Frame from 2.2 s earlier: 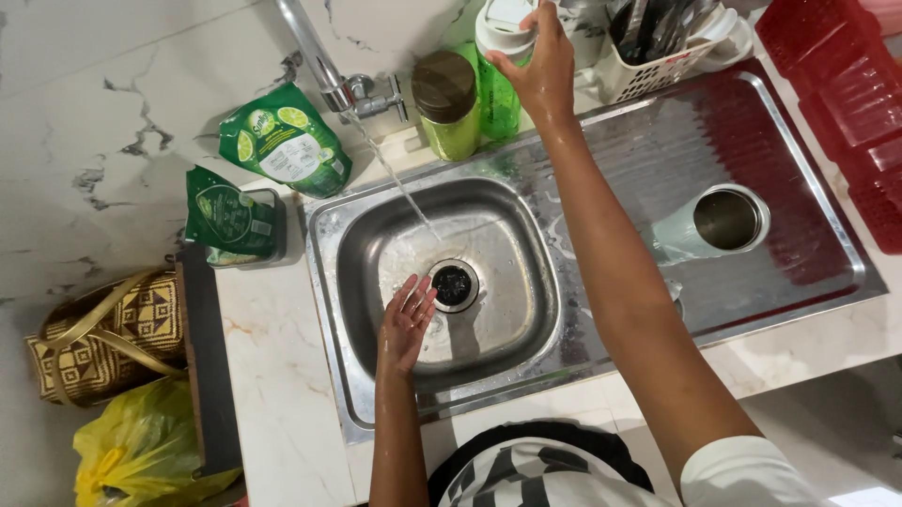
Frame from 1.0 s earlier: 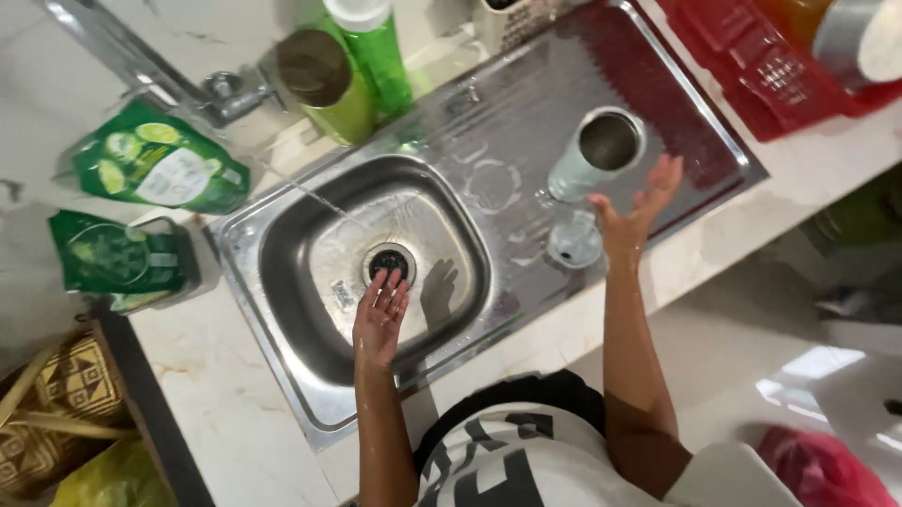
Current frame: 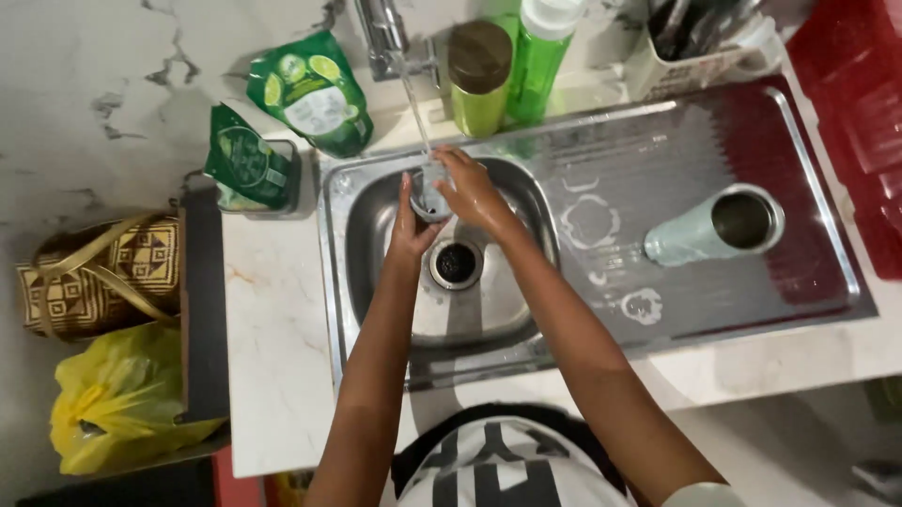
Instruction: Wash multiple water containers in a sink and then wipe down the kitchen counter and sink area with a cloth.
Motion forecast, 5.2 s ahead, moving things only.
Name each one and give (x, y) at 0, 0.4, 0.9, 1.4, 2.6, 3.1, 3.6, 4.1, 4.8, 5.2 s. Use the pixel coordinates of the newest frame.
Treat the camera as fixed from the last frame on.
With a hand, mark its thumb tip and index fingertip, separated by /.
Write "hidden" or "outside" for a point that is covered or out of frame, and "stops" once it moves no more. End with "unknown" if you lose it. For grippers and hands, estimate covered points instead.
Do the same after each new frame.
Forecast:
grey round tumbler lid: (431, 193) (436, 184) (439, 178) (432, 172) (417, 174) (421, 171) (418, 181) stops
left hand: (402, 174)/(422, 173) (407, 161)/(431, 158) (414, 153)/(438, 153) (402, 155)/(426, 153) (389, 152)/(417, 157) (392, 151)/(415, 158) (394, 167)/(418, 174) (381, 174)/(421, 184) (386, 164)/(415, 173) (381, 158)/(419, 161)
right hand: (432, 183)/(430, 156) (437, 148)/(421, 147) (451, 155)/(443, 143) (450, 158)/(441, 161) (426, 165)/(408, 161) (422, 167)/(412, 158) (420, 165)/(410, 158) (423, 168)/(410, 159) (410, 169)/(397, 165) (417, 160)/(402, 155)

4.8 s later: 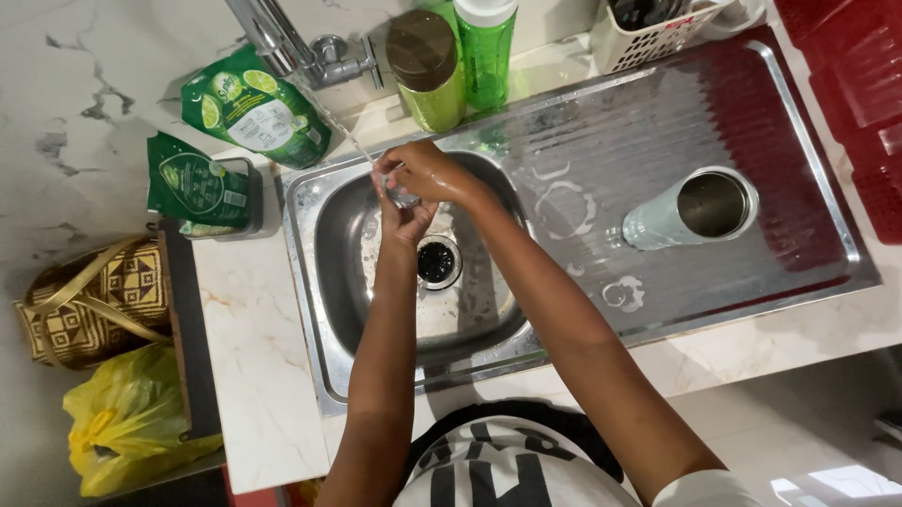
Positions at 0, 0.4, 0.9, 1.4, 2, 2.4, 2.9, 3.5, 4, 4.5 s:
grey round tumbler lid: (402, 190) (401, 190) (392, 180) (392, 175) (378, 191) (385, 188) (382, 184) (380, 188) (371, 188) (427, 231)
left hand: (373, 172)/(404, 178) (365, 168)/(405, 167) (384, 173)/(394, 173) (415, 189)/(374, 166) (342, 185)/(398, 184) (359, 192)/(376, 181) (380, 206)/(352, 170) (339, 191)/(384, 174) (378, 189)/(373, 192) (392, 225)/(435, 235)
right hand: (391, 180)/(378, 177) (396, 171)/(381, 167) (394, 179)/(371, 158) (385, 170)/(398, 151) (395, 201)/(360, 163) (398, 169)/(371, 160) (406, 176)/(397, 156) (393, 171)/(378, 166) (376, 175)/(364, 158) (500, 219)/(505, 191)

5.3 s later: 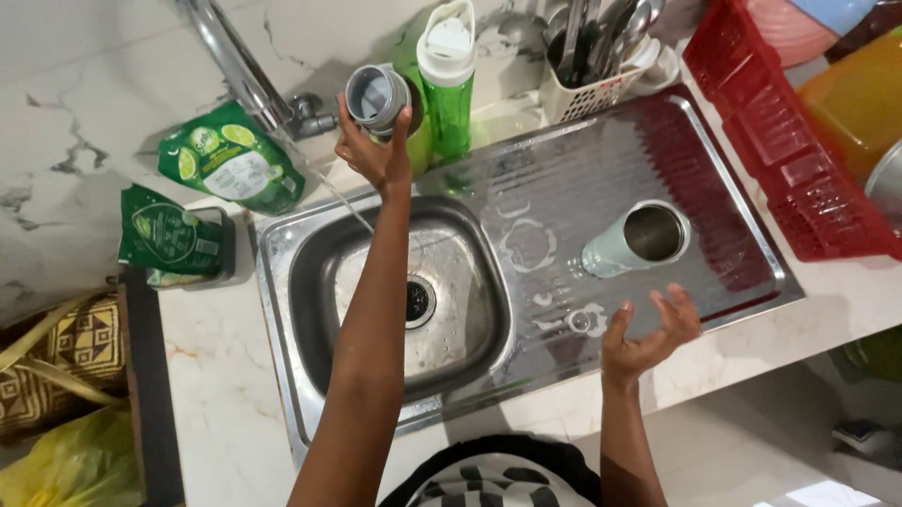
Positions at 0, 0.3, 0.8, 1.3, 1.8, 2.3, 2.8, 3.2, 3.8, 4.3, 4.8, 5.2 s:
pale blue steel tumbler: (636, 241) (636, 241) (638, 241) (649, 239) (651, 241) (411, 243) (375, 223) (352, 216) (370, 245) (366, 249) (361, 244) (354, 229)
left hand: (412, 110)/(344, 98) (427, 97)/(344, 84) (418, 90)/(354, 71) (434, 104)/(358, 66) (434, 153)/(366, 117) (382, 244)/(378, 219) (374, 206)/(358, 203) (319, 212)/(328, 204) (329, 247)/(366, 239) (325, 254)/(368, 249) (319, 258)/(355, 247) (328, 244)/(358, 234)
right hand: (627, 301)/(653, 295) (602, 274)/(702, 272) (610, 263)/(678, 251) (602, 255)/(689, 247) (602, 249)/(665, 242) (397, 264)/(416, 225) (379, 250)/(387, 191) (399, 219)/(389, 205) (370, 209)/(359, 198) (368, 199)/(345, 200) (375, 196)/(352, 195) (373, 201)/(347, 202)

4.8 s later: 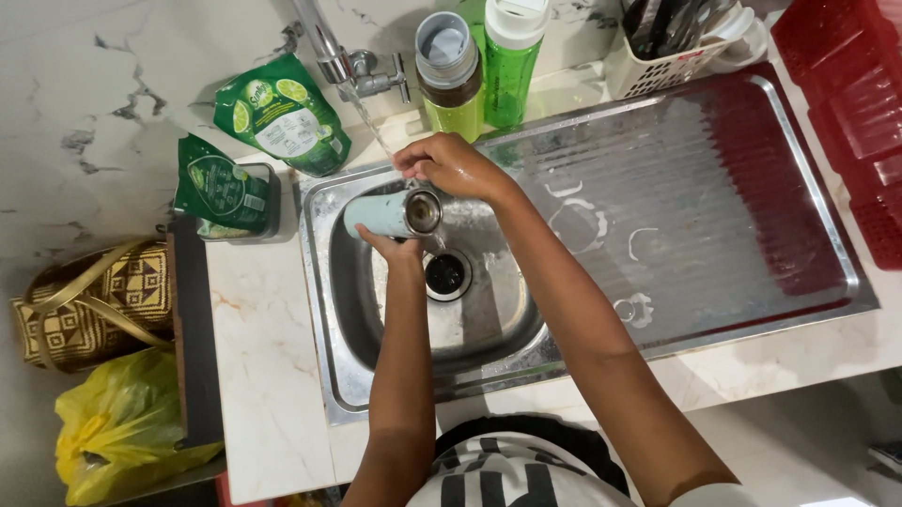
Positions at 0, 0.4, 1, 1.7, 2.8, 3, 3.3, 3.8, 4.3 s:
pale blue steel tumbler: (393, 214) (388, 198) (402, 208) (426, 218) (395, 205) (407, 206) (415, 225) (386, 211) (412, 223)
left hand: (352, 225)/(386, 216) (361, 211)/(391, 203) (389, 201)/(401, 197) (448, 242)/(400, 207) (424, 219)/(364, 199) (439, 230)/(376, 198) (431, 241)/(405, 201) (425, 217)/(361, 205) (444, 253)/(403, 204)
right hand: (420, 166)/(396, 163) (418, 170)/(391, 169) (419, 174)/(397, 167) (408, 226)/(438, 165) (386, 223)/(403, 154) (403, 221)/(406, 155) (415, 223)/(408, 162) (393, 172)/(386, 167) (400, 180)/(380, 183)

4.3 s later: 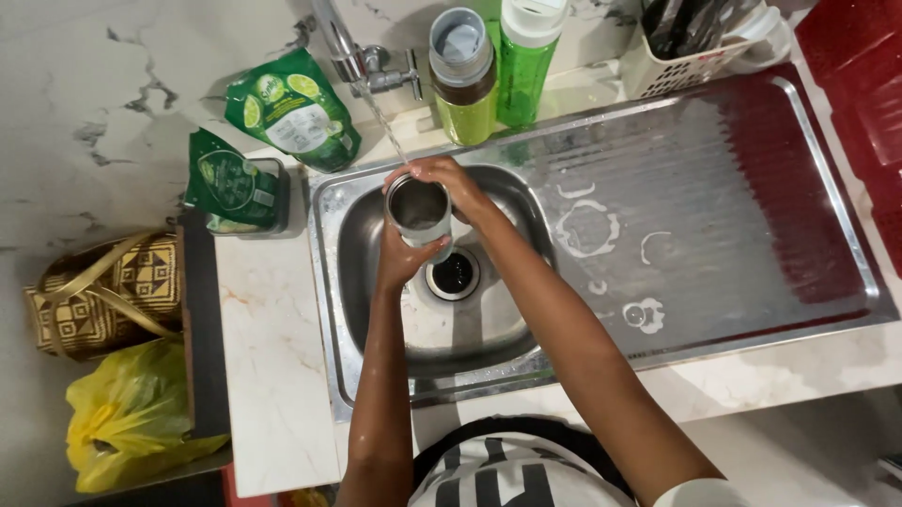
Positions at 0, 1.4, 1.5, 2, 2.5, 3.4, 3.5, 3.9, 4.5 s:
pale blue steel tumbler: (421, 215) (710, 202) (712, 202) (724, 212) (650, 212) (391, 188) (387, 186) (402, 181) (395, 169)
left hand: (453, 247)/(412, 196) (476, 287)/(466, 258) (469, 286)/(461, 258) (463, 288)/(460, 264) (448, 266)/(438, 241) (395, 184)/(350, 170) (392, 181)/(347, 173) (423, 229)/(381, 155) (407, 186)/(369, 172)
right hand: (411, 172)/(390, 175) (684, 229)/(683, 167) (688, 229)/(687, 166) (713, 234)/(683, 195) (631, 242)/(625, 180) (405, 137)/(398, 163) (402, 136)/(389, 160) (392, 175)/(370, 154) (407, 216)/(416, 152)

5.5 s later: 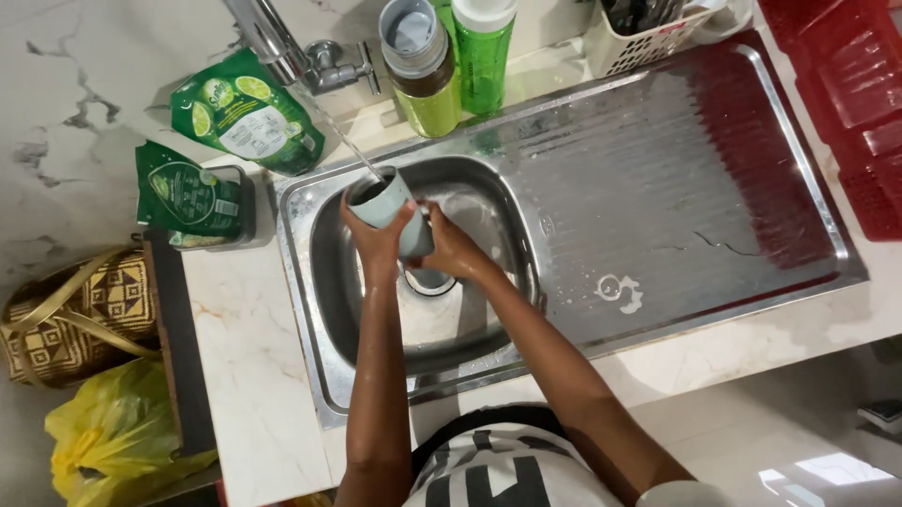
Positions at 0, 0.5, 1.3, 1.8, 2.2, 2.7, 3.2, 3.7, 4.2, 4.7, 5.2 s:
grey round tumbler lid: (411, 34) (411, 34) (411, 34) (411, 34) (411, 34) (411, 34) (411, 37) (375, 179) (383, 186) (378, 180) (418, 197)
pale blue steel tumbler: (392, 211) (448, 249) (528, 193) (560, 52) (544, 40) stops
left hand: (416, 198)/(347, 188) (420, 230)/(453, 245) (427, 265)/(425, 231) (409, 288)/(419, 266) (410, 283)/(421, 264) (405, 284)/(421, 267) (405, 278)/(415, 261) (353, 193)/(359, 181) (345, 195)/(344, 170) (369, 185)/(355, 177) (415, 198)/(401, 185)
right hand: (406, 266)/(422, 206) (441, 288)/(466, 250) (522, 236)/(536, 183) (524, 97)/(579, 49) (515, 91)/(569, 41) (515, 101)/(575, 37) (414, 83)/(411, 54) (397, 172)/(407, 172) (395, 162)/(399, 178) (367, 208)/(384, 145) (417, 218)/(429, 181)

